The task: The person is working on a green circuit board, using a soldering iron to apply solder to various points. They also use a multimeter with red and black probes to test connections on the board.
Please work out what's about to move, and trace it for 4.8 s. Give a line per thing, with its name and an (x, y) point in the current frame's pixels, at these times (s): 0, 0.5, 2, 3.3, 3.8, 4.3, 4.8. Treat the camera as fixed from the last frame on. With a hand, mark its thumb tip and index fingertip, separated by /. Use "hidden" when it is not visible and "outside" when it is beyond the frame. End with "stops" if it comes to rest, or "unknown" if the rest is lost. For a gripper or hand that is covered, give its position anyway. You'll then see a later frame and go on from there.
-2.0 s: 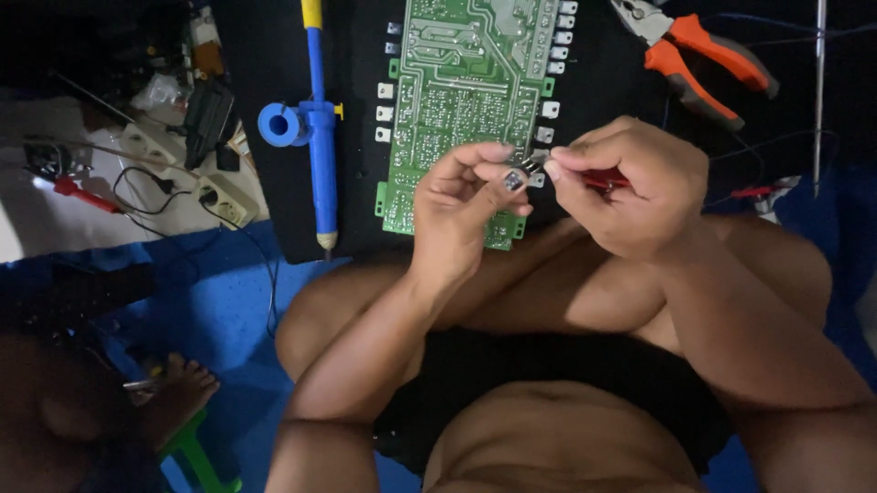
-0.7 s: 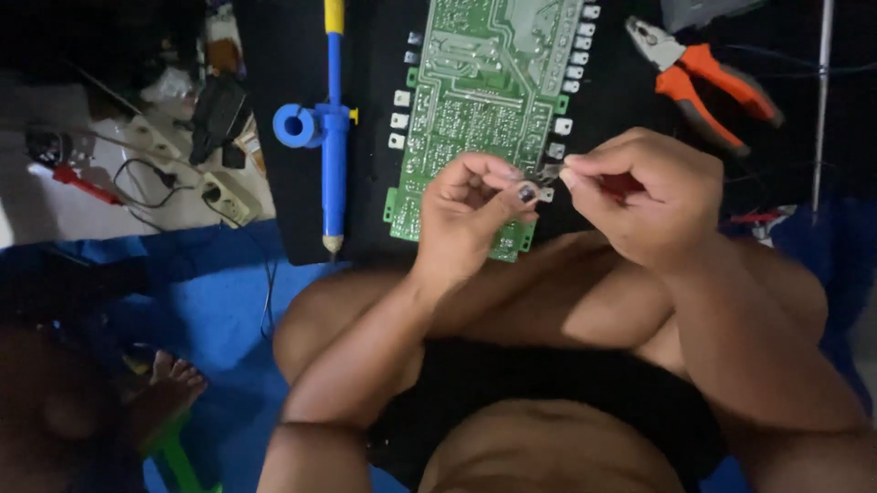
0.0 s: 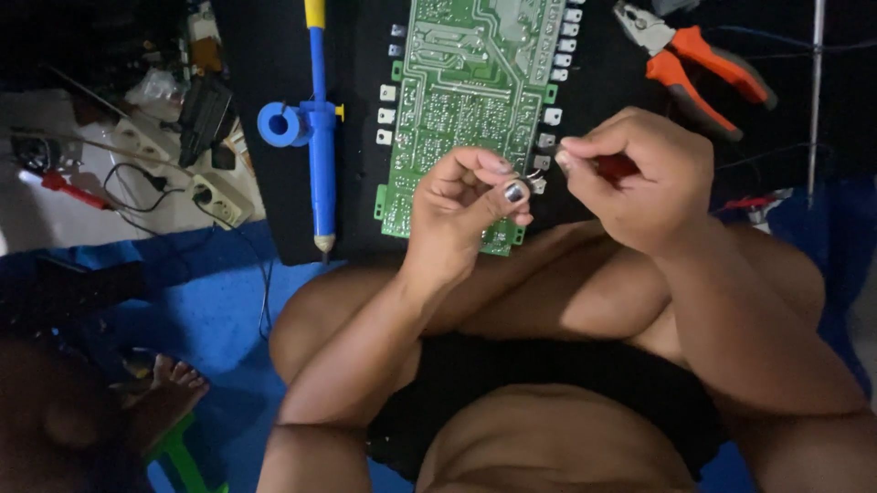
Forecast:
red utility knife: (607, 163) (601, 187) (616, 156) (592, 178) (602, 164) (594, 179) (591, 180)
left hand: (514, 192)/(504, 171) (515, 193)/(504, 167) (506, 188)/(492, 152) (513, 188)/(505, 181) (523, 194)/(512, 189) stops
right hand: (561, 159)/(578, 161) (559, 170)/(574, 171) (575, 142)/(589, 143) (552, 158)/(564, 160) (567, 146)/(577, 150) (554, 163)/(564, 163) (553, 170)/(566, 172)

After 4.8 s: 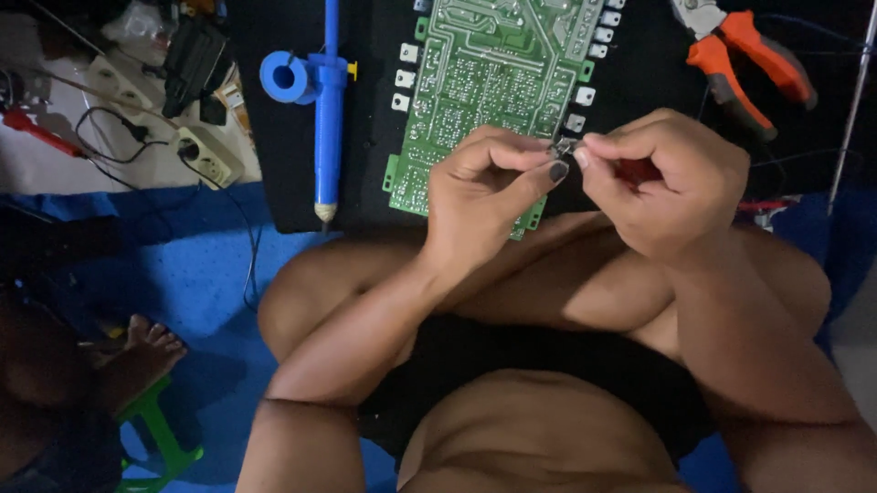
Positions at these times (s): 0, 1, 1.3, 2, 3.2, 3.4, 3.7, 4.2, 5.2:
small three-legged transistor: (558, 149) (563, 152) (564, 149) (572, 164) (562, 155) (559, 153) (556, 152) (556, 153) (569, 163)
red utility knife: (626, 163) (635, 164) (635, 166) (658, 133) (636, 172) (646, 165) (651, 165) (649, 154) (639, 174)
left hand: (552, 176)/(545, 171) (560, 179)/(552, 173) (557, 177)/(551, 174) (558, 187)/(552, 182) (543, 171)/(540, 164) (540, 170)/(539, 162) (539, 169)/(541, 160) (541, 175)/(538, 165) (560, 192)/(552, 184)
right hand: (584, 149)/(600, 152) (591, 147)/(608, 154) (588, 151)/(605, 156) (619, 112)/(634, 123) (595, 145)/(611, 148) (600, 140)/(618, 146) (600, 141)/(620, 146) (606, 136)/(623, 142) (594, 152)/(609, 155)

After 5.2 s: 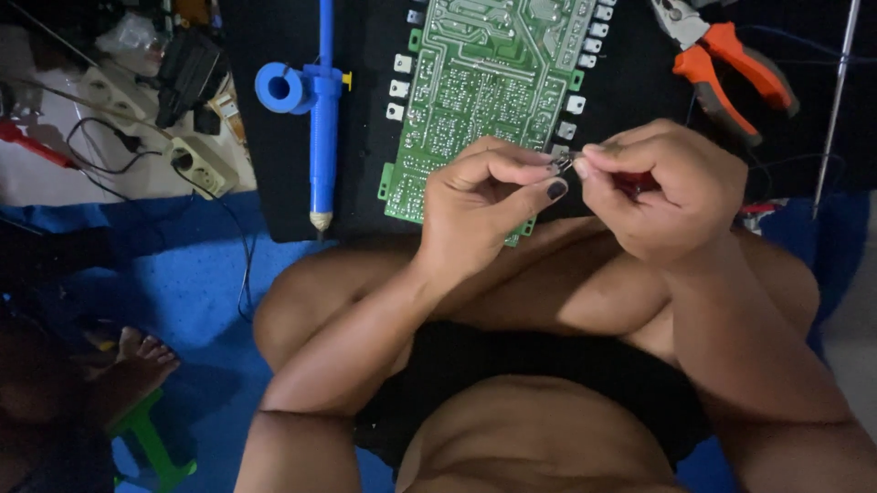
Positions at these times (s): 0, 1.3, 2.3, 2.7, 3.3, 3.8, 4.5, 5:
small three-legged transistor: (558, 166) (557, 167) (556, 169) (558, 169) (552, 169) (548, 166) stops
red utility knife: (626, 175) (625, 181) (629, 177) (627, 181) (654, 144) (619, 181) (628, 166) (624, 191)
left hand: (550, 194)/(543, 186) (550, 195)/(539, 190) (548, 200)/(538, 192) (549, 199)/(540, 189) (541, 196)/(533, 188) (540, 193)/(533, 182) (527, 179)/(523, 168) (541, 188)/(530, 181)
right hand: (582, 155)/(597, 157) (578, 158)/(597, 161) (583, 154)/(601, 159) (583, 161)/(602, 163) (610, 121)/(627, 133) (577, 165)/(596, 166) (590, 145)/(604, 148) (583, 154)/(599, 161)

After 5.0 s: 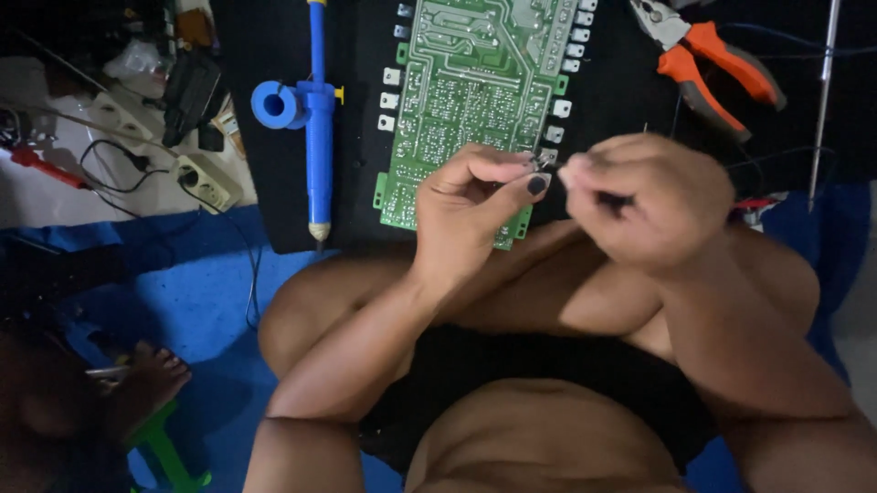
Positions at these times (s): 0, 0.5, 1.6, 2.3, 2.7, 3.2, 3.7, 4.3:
red utility knife: (612, 193) (616, 176) (608, 191) (608, 183) (607, 177) (606, 171) (608, 183) (608, 180)
right hand: (571, 157)/(586, 164) (575, 148)/(592, 156) (571, 161)/(583, 165) (573, 163)/(581, 161) (571, 156)/(579, 154) (578, 144)/(586, 146) (567, 159)/(585, 159) (566, 158)/(584, 161)

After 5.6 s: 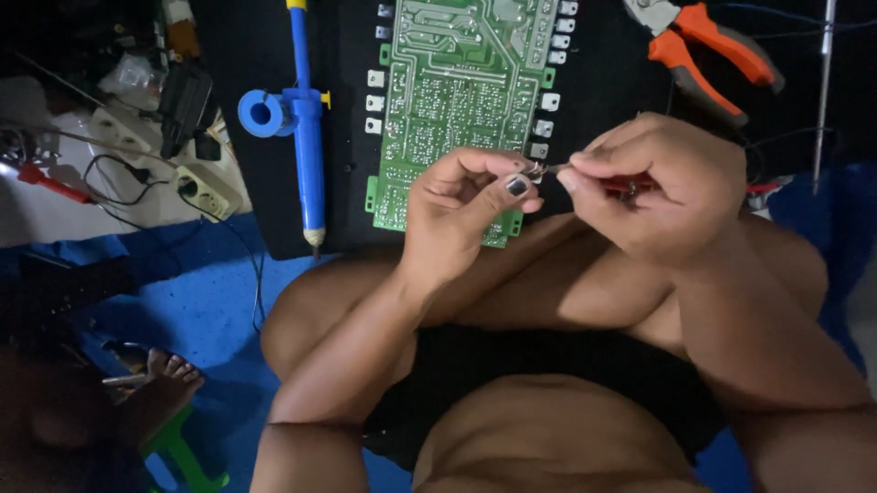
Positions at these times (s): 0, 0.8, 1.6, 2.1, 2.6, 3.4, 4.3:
small three-legged transistor: (529, 177) (530, 181) (533, 162) (529, 178) (520, 162) (518, 162) (525, 170)
red utility knife: (617, 182) (615, 161) (608, 173) (616, 161) (608, 185) (609, 159) (615, 175)
left hand: (519, 190)/(517, 175) (515, 185)/(514, 171) (519, 183)/(519, 171) (516, 178)/(516, 165) stops
right hand: (565, 168)/(590, 165) (571, 144)/(591, 149) (561, 165)/(582, 162) (575, 135)/(596, 140) (565, 160)/(585, 160) (569, 142)/(586, 145) (571, 155)/(594, 157)

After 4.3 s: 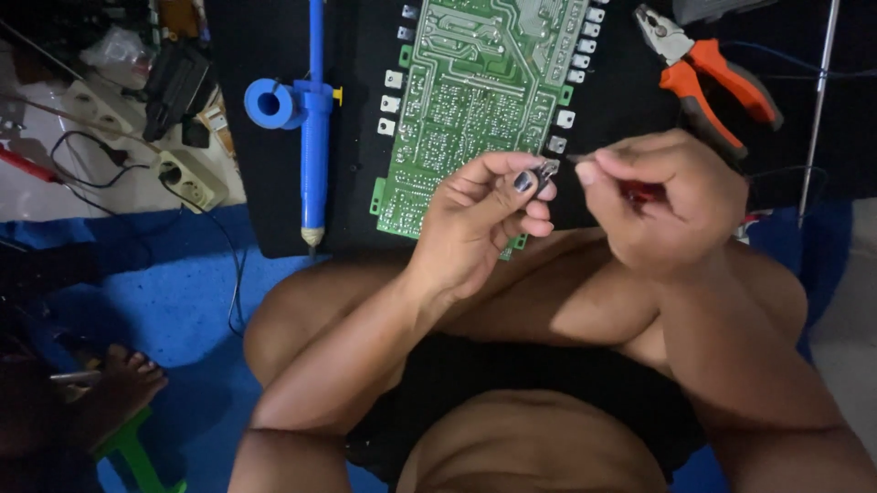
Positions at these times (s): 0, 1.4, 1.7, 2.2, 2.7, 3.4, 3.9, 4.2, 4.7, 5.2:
small three-legged transistor: (540, 174) (543, 181) stops
red utility knife: (632, 186) (615, 194) (614, 192) (618, 200) (620, 201) (618, 202) (617, 201) (619, 197) (612, 202) (611, 202)
left hand: (524, 184)/(536, 163) (525, 192)/(537, 171) (530, 196)/(541, 177) stops
right hand: (586, 162)/(612, 166) (583, 179)/(602, 172) (575, 177)/(587, 170) (580, 183)/(600, 178) (580, 181)/(600, 177) (575, 183)/(599, 179) (575, 182)/(593, 179) (578, 185)/(595, 180) (570, 190)/(586, 185) (572, 180)/(589, 181)

